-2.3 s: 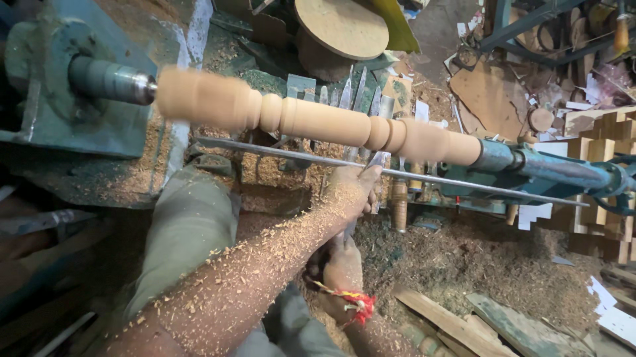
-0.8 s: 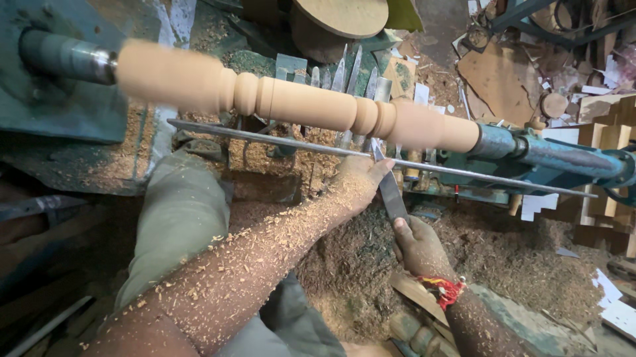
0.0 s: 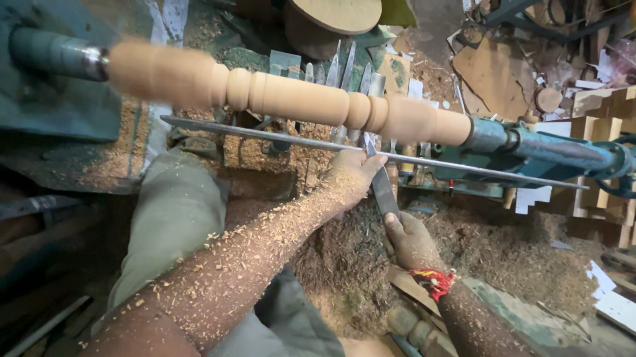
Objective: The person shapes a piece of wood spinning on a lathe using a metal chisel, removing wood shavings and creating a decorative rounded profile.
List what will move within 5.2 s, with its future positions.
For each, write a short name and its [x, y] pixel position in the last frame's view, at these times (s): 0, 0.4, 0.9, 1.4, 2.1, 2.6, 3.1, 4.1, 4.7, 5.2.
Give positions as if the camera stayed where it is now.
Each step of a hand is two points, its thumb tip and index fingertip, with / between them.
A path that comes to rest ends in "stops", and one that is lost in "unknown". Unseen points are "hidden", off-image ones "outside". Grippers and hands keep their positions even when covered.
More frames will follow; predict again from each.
flat pointed metal chisel: [386, 196] [382, 197] [386, 197] [384, 193] [380, 198] [377, 199] [365, 202] [357, 205] [378, 202] [384, 200]
left hand: [384, 157]/[377, 176] [379, 159]/[374, 177] [384, 159]/[377, 178] [383, 154]/[379, 171] [381, 160]/[373, 176] [379, 161]/[375, 176] [374, 163]/[366, 178] [372, 167]/[368, 180] [375, 170]/[372, 179] [378, 168]/[375, 180]
right hand: [386, 215]/[383, 230] [385, 215]/[382, 233] [387, 215]/[385, 232] [388, 213]/[385, 226] [381, 218]/[376, 234] [377, 219]/[374, 236] [363, 222]/[358, 238] [352, 226]/[343, 239] [381, 222]/[374, 235] [386, 220]/[380, 233]

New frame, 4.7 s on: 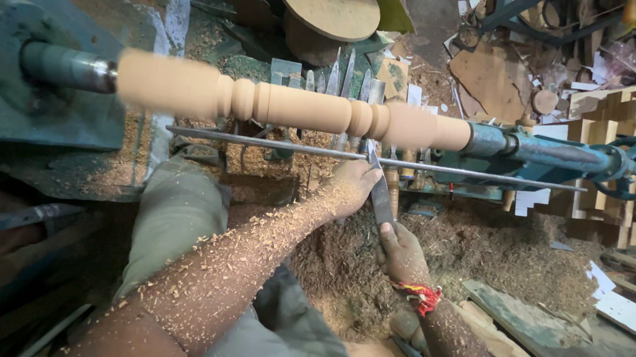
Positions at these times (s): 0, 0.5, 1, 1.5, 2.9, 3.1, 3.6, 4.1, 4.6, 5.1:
flat pointed metal chisel: [382, 204] [387, 202] [390, 201] [381, 206] [372, 205] [371, 206] [371, 207] [359, 207] [355, 206] [354, 205]
left hand: [378, 172]/[375, 181] [381, 170]/[378, 181] [381, 166]/[383, 181] [377, 173]/[375, 185] [372, 171]/[368, 185] [373, 171]/[369, 181] [374, 170]/[372, 180] [365, 173]/[362, 182] [363, 170]/[362, 179] [360, 170]/[357, 180]
right hand: [385, 224]/[377, 237] [389, 222]/[384, 235] [393, 217]/[392, 233] [383, 227]/[379, 241] [370, 227]/[366, 242] [368, 227]/[364, 240] [367, 225]/[363, 241] [353, 229]/[346, 244] [350, 225]/[342, 237] [348, 225]/[339, 238]

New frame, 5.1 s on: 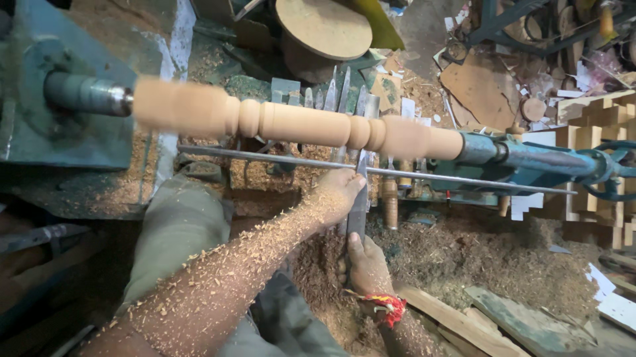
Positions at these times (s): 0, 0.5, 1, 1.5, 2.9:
flat pointed metal chisel: [358, 215] [392, 248] [389, 220] stops
left hand: [363, 181]/[360, 191] [381, 234]/[391, 223] [401, 179]/[407, 178] [404, 170]/[408, 180] [402, 168]/[403, 183]
right hand: [353, 234]/[345, 248] [403, 280]/[411, 263] [381, 239]/[373, 241] [384, 236]/[376, 236] [381, 231]/[372, 232]

